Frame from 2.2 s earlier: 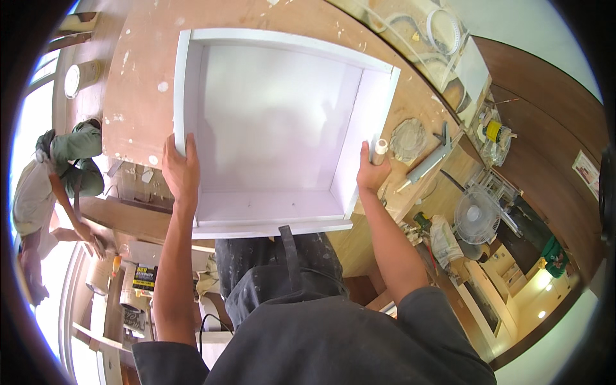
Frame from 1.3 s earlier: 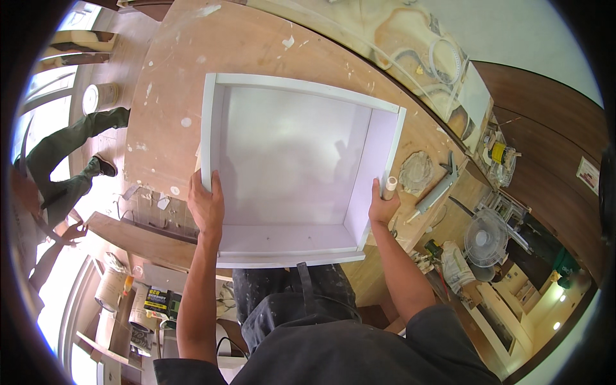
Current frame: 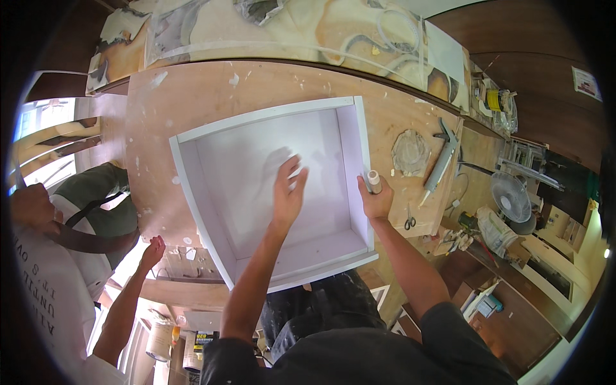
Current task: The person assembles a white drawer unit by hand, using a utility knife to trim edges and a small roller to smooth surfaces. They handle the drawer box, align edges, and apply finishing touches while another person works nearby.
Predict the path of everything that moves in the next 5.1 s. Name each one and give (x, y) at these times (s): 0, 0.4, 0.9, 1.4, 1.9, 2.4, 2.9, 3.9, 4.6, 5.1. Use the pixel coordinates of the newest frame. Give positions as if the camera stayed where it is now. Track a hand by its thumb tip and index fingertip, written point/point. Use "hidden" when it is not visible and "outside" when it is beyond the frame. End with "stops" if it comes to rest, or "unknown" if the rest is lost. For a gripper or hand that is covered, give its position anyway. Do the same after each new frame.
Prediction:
small white glue bottle: (373, 182) (378, 183) (379, 184) (384, 185) (388, 186) (386, 185) (381, 183) stops
left hand: (308, 170)/(301, 157) (349, 129)/(344, 118) (387, 130)/(359, 112) (401, 148)/(377, 126) (393, 121)/(376, 101) (386, 119)/(367, 105) (374, 126)/(363, 112) (377, 132)/(358, 106) (372, 139)/(358, 104) (372, 140)/(358, 101)

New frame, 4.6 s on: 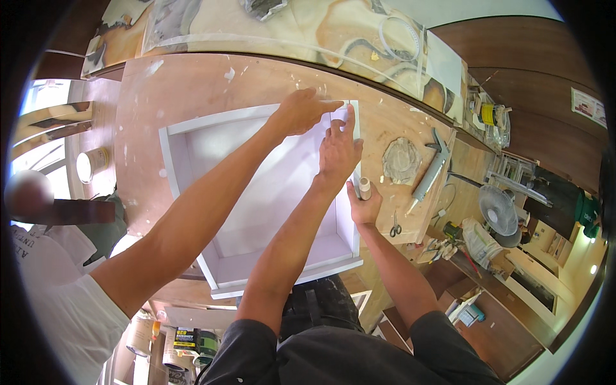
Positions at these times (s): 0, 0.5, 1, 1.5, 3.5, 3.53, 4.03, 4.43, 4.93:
left hand: (359, 143)/(347, 107) (359, 144)/(347, 105) (360, 145)/(346, 111) (359, 142)/(347, 110) (357, 150)/(343, 124) (357, 154)/(343, 130) (346, 208)/(334, 192) (346, 225)/(338, 216) (163, 191)/(165, 191)

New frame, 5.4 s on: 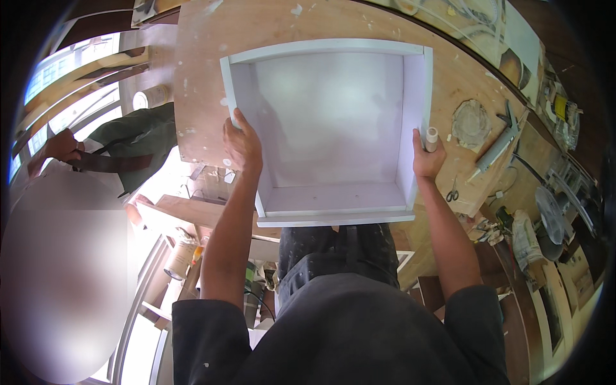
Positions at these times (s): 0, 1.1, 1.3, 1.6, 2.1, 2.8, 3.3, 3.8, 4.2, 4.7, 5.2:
white drawer box: (329, 133) (329, 131) (334, 128) (335, 127) (330, 124) (296, 186) (206, 218) (187, 209) (184, 198) (181, 208) (189, 213)
small white glue bottle: (431, 140) (426, 139) (419, 131) (428, 168) (421, 229) (416, 220) (399, 218) (403, 222) (404, 233) (405, 235) (415, 235)
left hand: (238, 109)/(232, 119) (235, 113)/(230, 120) (248, 115)/(230, 112) (375, 172)/(356, 154) (389, 184)/(373, 179) (328, 274)/(326, 260) (242, 289)/(250, 262) (195, 271)/(205, 241) (181, 254)/(197, 233) (186, 276)/(185, 263) (190, 282)/(184, 266)
right hand: (416, 131)/(423, 138) (412, 132)/(420, 137) (409, 135)/(418, 138) (423, 175)/(429, 174) (414, 232)/(415, 235) (404, 222)/(404, 221) (382, 222)/(386, 218) (385, 227)/(389, 224) (386, 239)/(392, 236) (389, 240)/(394, 237) (398, 240)/(403, 237)

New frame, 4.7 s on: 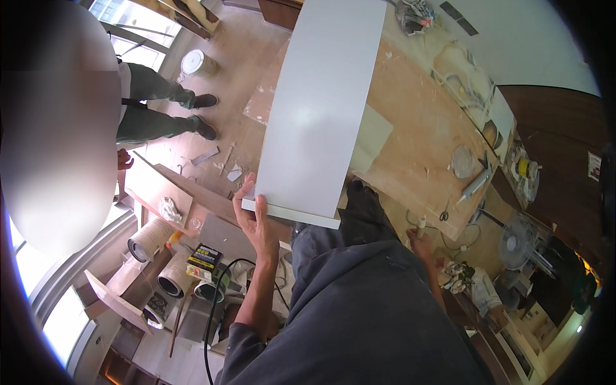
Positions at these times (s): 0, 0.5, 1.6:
left hand: (254, 193)/(252, 182) (258, 199)/(245, 187) (241, 195)/(255, 187)

